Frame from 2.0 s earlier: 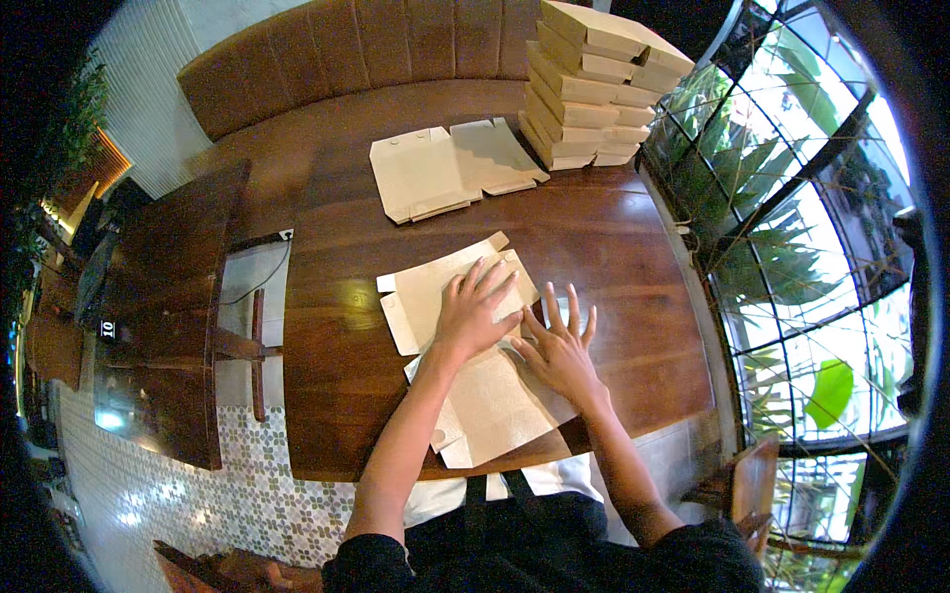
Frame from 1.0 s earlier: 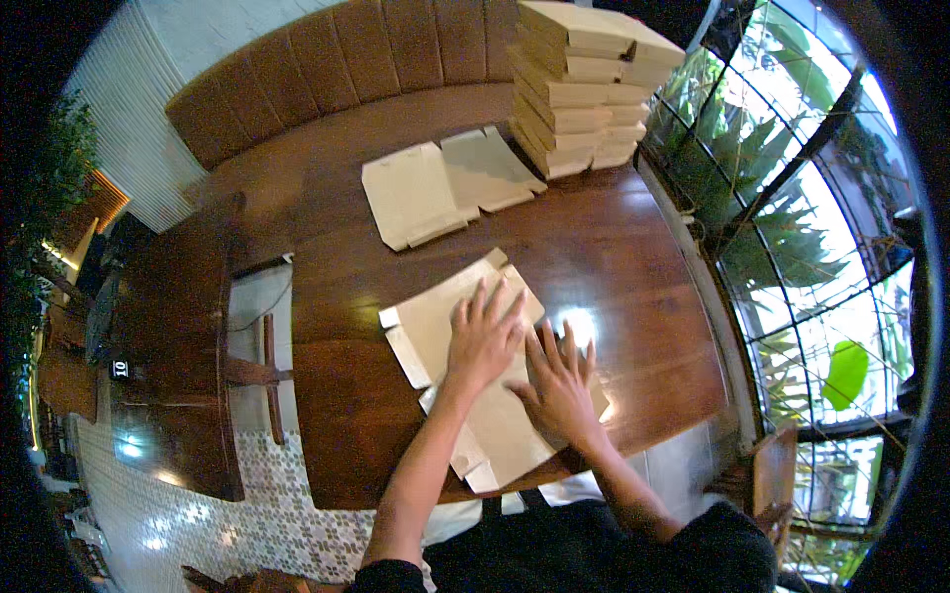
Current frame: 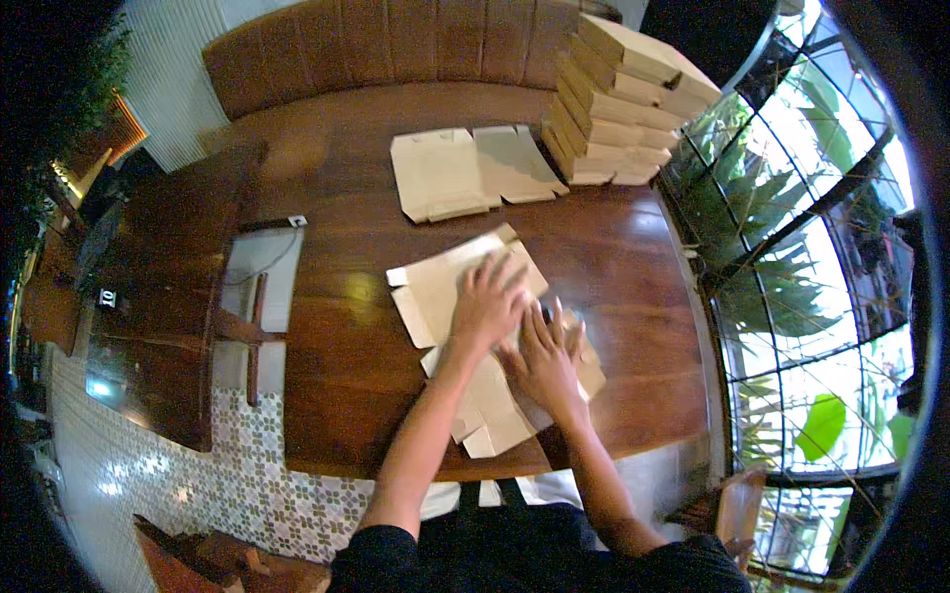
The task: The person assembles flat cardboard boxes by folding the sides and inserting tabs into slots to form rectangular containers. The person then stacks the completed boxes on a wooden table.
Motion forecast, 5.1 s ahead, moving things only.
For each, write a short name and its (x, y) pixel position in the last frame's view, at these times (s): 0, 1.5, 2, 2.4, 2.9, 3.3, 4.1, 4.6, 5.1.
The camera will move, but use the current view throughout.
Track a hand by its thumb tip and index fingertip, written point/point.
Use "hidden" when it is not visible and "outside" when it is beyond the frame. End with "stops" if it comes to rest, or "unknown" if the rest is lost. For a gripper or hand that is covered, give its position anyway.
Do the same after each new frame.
flat brown cardboard box blank: (490, 338) (484, 339) (477, 327) (472, 328) (476, 329) (469, 327) (462, 322) (466, 319) (470, 319)
left hand: (525, 297)/(524, 267) (536, 335)/(519, 268) (522, 328)/(514, 259) (523, 329)/(517, 260) (525, 332)/(505, 261) (529, 324)/(499, 266) (555, 356)/(517, 286) (544, 333)/(513, 279) (503, 424)/(505, 389)
right hand: (504, 349)/(530, 309) (527, 383)/(534, 345) (514, 395)/(544, 347) (523, 422)/(553, 373) (573, 403)/(593, 370) (540, 417)/(553, 379) (564, 398)/(568, 369) (559, 373)/(588, 342) (570, 367)/(594, 340)

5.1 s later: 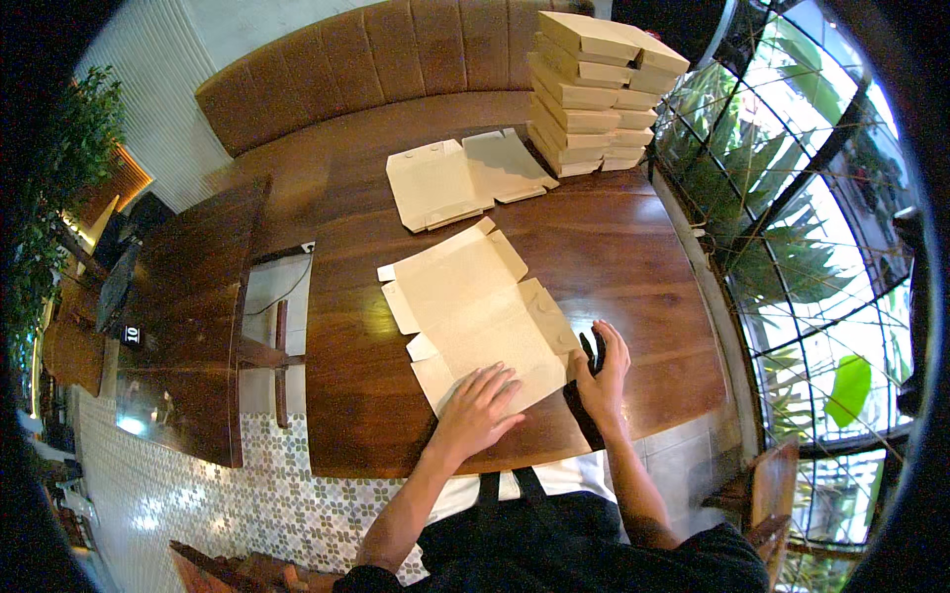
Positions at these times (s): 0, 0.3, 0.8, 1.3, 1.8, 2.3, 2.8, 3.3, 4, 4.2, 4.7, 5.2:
flat brown cardboard box blank: (477, 317) (470, 311) (465, 307) (464, 316) (465, 319) (463, 314) (458, 313) (458, 312) (454, 316) (459, 319) (458, 322) (451, 324)
left hand: (519, 416)/(517, 381) (501, 388)/(503, 376) (499, 382)/(498, 367) (488, 412)/(486, 399) (516, 399)/(502, 385) (530, 409)/(528, 386) (528, 406)/(533, 373) (515, 399)/(528, 375) (490, 414)/(485, 373) (478, 407)/(482, 382) (499, 359)/(483, 326) (492, 368)/(455, 321)
right hand: (580, 354)/(600, 324) (593, 356)/(603, 336) (555, 352)/(556, 337) (577, 330)/(584, 304) (540, 396)/(549, 369) (549, 385)/(550, 369) (548, 379)/(560, 361) (545, 382)/(565, 345) (531, 405)/(527, 390) (529, 408)/(527, 396) (527, 402)/(535, 380) (504, 384)/(540, 318)

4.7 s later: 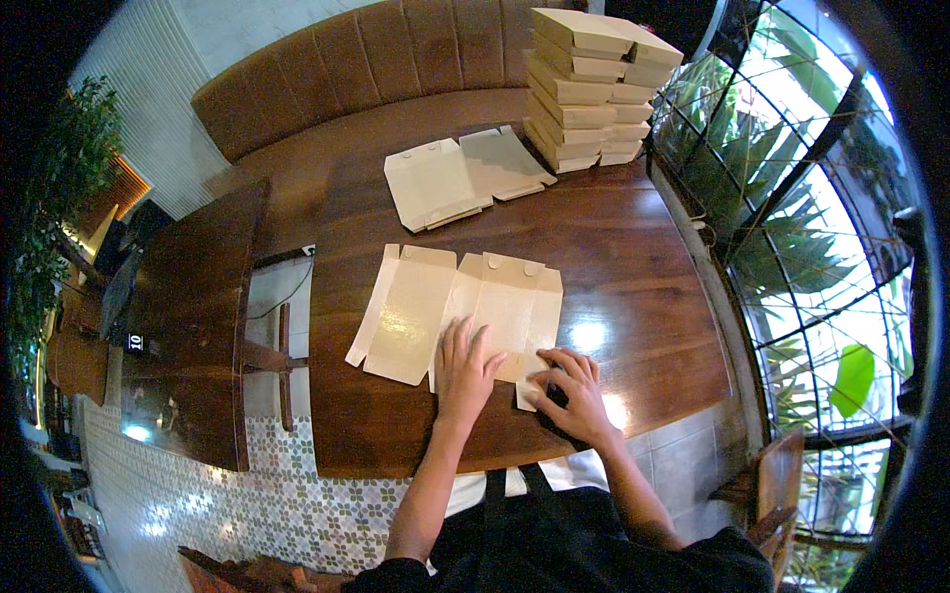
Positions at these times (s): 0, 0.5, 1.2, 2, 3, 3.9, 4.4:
flat brown cardboard box blank: (459, 320) (452, 323) (450, 329) (444, 331) (447, 327) (442, 332) (442, 334)
left hand: (501, 356)/(484, 324) (494, 365)/(456, 319) (461, 368)/(444, 342) (466, 403)/(462, 382) (470, 361)/(428, 329) (445, 313)/(428, 283) (462, 303)/(435, 284)
right hand: (530, 399)/(537, 377) (506, 381)/(541, 314) (519, 384)/(522, 374) (524, 370)/(522, 358) (522, 368)/(517, 357) (516, 372)/(514, 363) unknown

